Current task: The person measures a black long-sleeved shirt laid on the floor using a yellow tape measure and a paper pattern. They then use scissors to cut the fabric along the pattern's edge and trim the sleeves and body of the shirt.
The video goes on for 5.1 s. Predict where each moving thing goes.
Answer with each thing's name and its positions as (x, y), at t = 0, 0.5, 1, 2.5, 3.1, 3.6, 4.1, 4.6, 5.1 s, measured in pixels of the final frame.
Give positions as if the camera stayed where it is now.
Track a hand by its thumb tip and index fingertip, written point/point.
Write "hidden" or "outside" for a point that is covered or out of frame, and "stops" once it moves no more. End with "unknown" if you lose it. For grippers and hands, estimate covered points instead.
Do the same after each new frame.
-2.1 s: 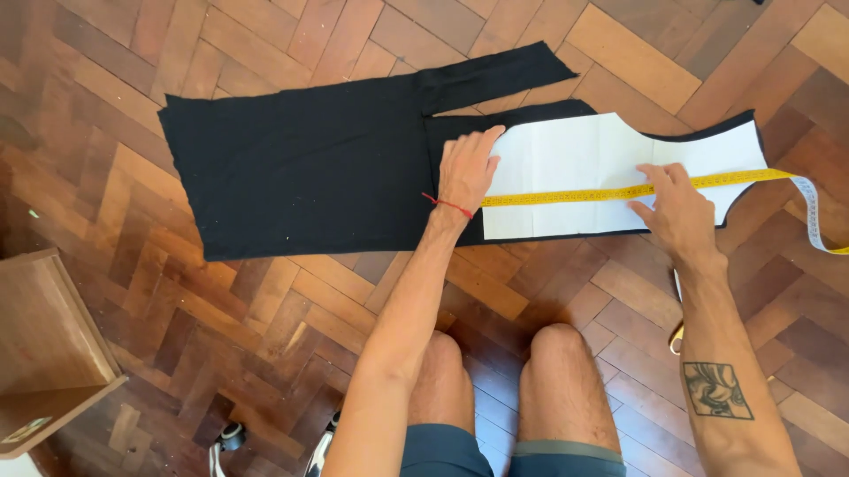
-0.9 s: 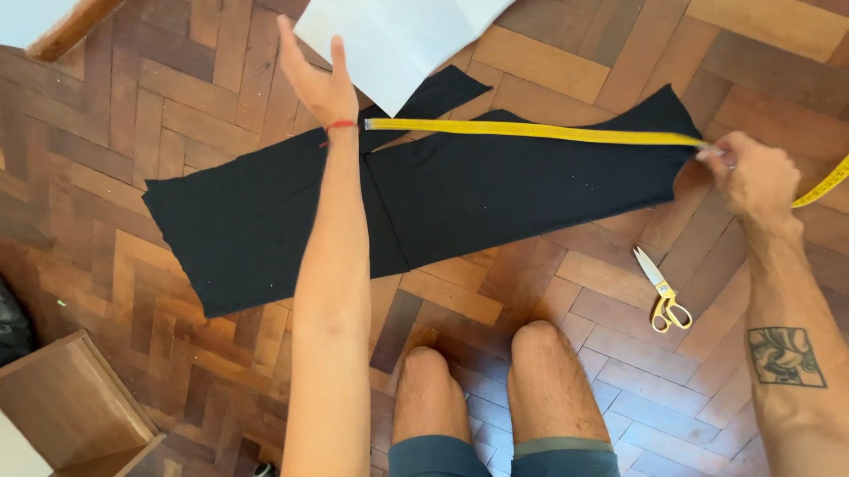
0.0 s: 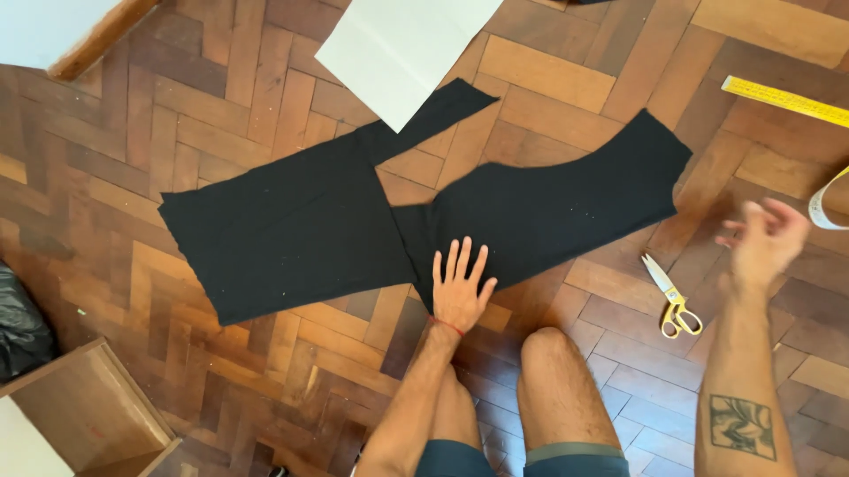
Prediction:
yellow tape measure: (809, 107) (809, 107) hidden (672, 191) (697, 199) (713, 199) stops
black fabric bodice piece with curved armhole: (537, 219) (528, 246) (544, 247) (567, 258) (567, 258) (546, 270) (516, 282) (509, 265) (345, 300)
left hand: (494, 279)/(484, 246) (494, 335)/(481, 300) (536, 287)/(526, 260) (575, 168)/(576, 153) (557, 185)/(558, 162) (482, 293)/(469, 280) (452, 341)/(442, 334) (427, 324)/(426, 317) (254, 324)/(263, 341)
right hand: (754, 210)/(779, 203) (681, 172)/(698, 151) unknown

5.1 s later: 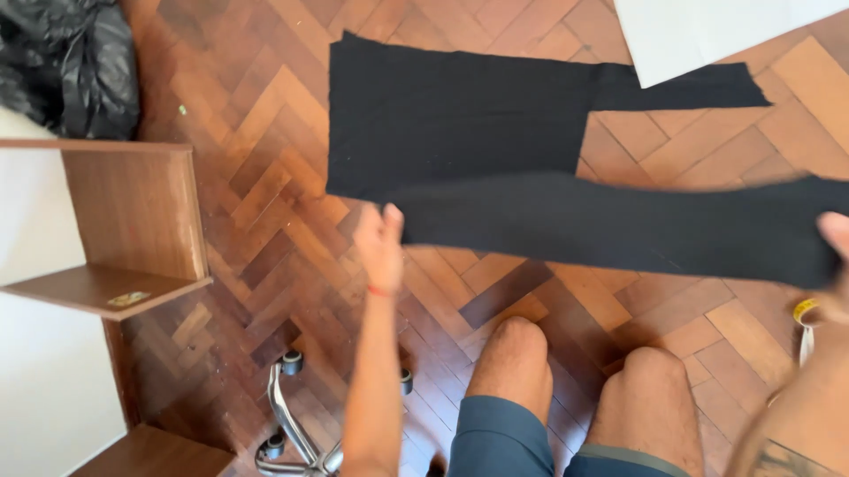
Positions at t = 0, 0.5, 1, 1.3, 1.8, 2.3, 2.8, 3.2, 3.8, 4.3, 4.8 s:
black fabric bodice piece with curved armhole: (610, 228) (438, 167) (499, 167) (508, 165) (486, 154) (494, 153) (485, 152) (494, 161) (499, 154) (503, 162) (510, 178)
black fabric remnant with narrow strip: (458, 113) (458, 113) (498, 92) (502, 94) (506, 89) (506, 89) (506, 89) (506, 89) (509, 77) (512, 81) (502, 101)
left hand: (395, 209)/(394, 230) (355, 168)/(330, 146) (405, 202)/(373, 183) (401, 202)/(395, 200) (375, 172)/(368, 164) (387, 206)/(366, 187) (380, 201)/(371, 189) (394, 214)/(381, 199) (386, 206)/(375, 196) (399, 210)/(380, 200) (405, 243)/(388, 226)
right hand: (783, 195)/(801, 176) (551, 160)/(568, 151) (649, 152)/(652, 144) (665, 152)/(673, 144) (643, 164)/(650, 154) (633, 189)/(679, 153) (625, 197)/(665, 165) (623, 204)/(664, 176) (628, 206)/(668, 193) (622, 211)/(659, 198) (632, 221)/(666, 201)

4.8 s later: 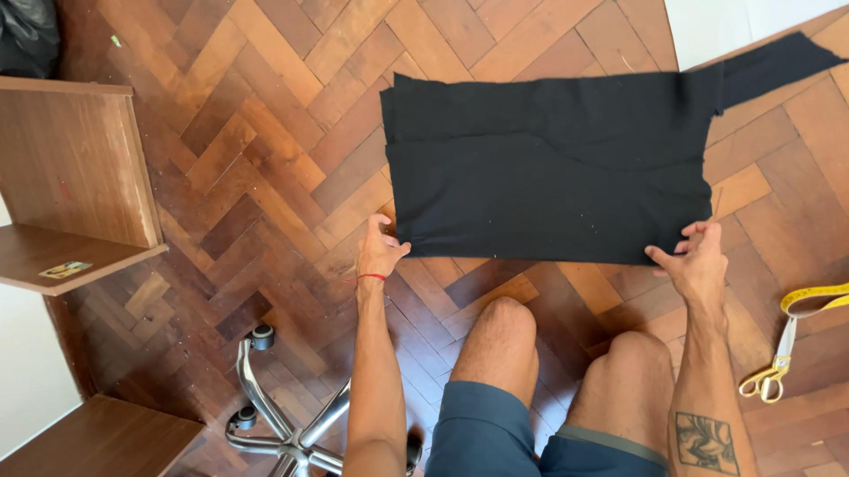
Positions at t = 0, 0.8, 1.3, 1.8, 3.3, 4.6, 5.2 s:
black fabric bodice piece with curved armhole: (547, 201) (544, 195) (545, 198) (549, 199) (517, 210) (517, 210) (525, 207)
black fabric remnant with narrow strip: (550, 110) (533, 110) stops
left hand: (405, 243)/(386, 222) (398, 161)/(390, 159) (403, 165)/(380, 147) (393, 150)/(385, 138) (391, 223)/(387, 185) (486, 158)/(488, 130) (476, 144)/(480, 135)
right hand: (652, 249)/(689, 234) (646, 242)/(688, 232) (647, 243)/(687, 233) (656, 244)/(695, 236) (622, 258)/(657, 222) (619, 248)/(658, 213) (620, 247)/(669, 211)

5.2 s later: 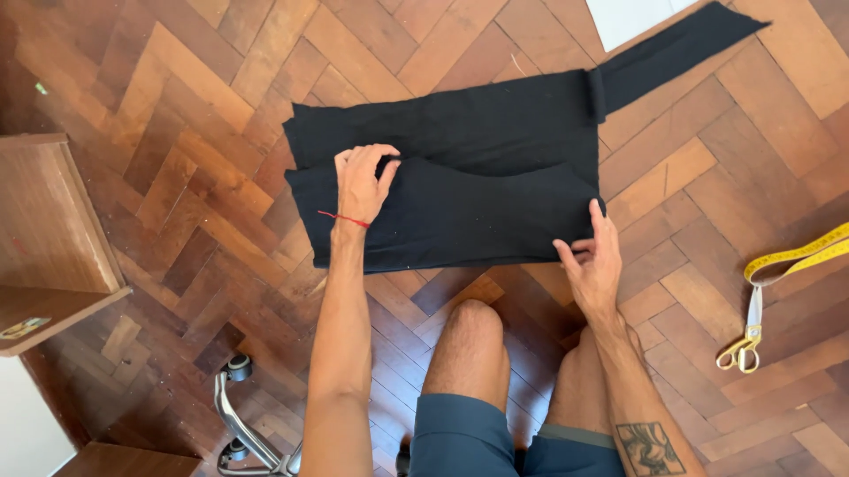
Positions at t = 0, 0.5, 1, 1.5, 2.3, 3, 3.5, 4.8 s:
black fabric bodice piece with curved armhole: (458, 216) (449, 212) (447, 206) (439, 202) (440, 197) (446, 193) (435, 202) (435, 202)
left hand: (397, 162)/(398, 153) (433, 252)/(414, 228) (426, 266)/(402, 235) (406, 269)/(388, 241) (324, 259)/(312, 249) (332, 264)/(321, 269) (347, 252)/(324, 239) (527, 245)/(530, 206)
right hand: (557, 242)/(596, 202) (559, 242)/(608, 202) (553, 246)/(583, 225) (546, 247)/(574, 229) (550, 238)/(576, 224) (553, 242)/(581, 233) (569, 203)/(586, 201) (519, 206)/(512, 177)

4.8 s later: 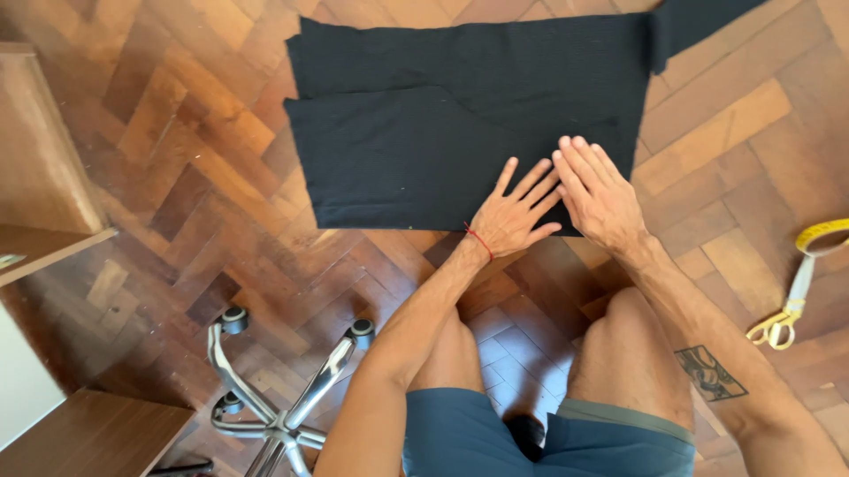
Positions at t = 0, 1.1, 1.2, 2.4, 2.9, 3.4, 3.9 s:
left hand: (558, 225)/(566, 183) (306, 144)/(300, 145) (304, 143)/(294, 138) (320, 117)/(289, 79) (325, 172)/(295, 145) (307, 110)/(293, 105) (350, 176)/(352, 169)
right hand: (561, 183)/(558, 148) (538, 202)/(557, 144) stops

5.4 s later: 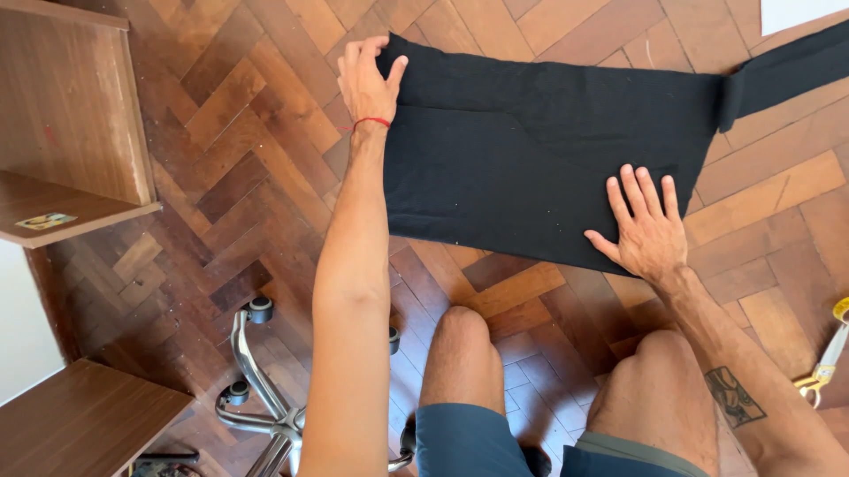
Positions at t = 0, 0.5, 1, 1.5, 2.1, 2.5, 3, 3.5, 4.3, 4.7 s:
gold-handled scissors: (821, 374) (821, 374) (821, 374) (839, 410) (794, 352) (596, 335) (583, 306) (583, 296) stops
left hand: (401, 62)/(387, 42) (462, 141)/(444, 110) (537, 190)/(519, 142) (507, 172)/(484, 126) (599, 253)/(602, 231) (588, 256)/(584, 247) (584, 243)/(585, 241) (572, 240)/(585, 228) (582, 255)/(587, 252) (585, 257)/(590, 255)
right hand: (589, 234)/(614, 181) (634, 227)/(676, 179) (837, 393)/outside (798, 424)/(833, 417) (757, 369)/(750, 350) (591, 344)/(568, 359) (567, 318)/(562, 339) (569, 309)/(564, 328) stops

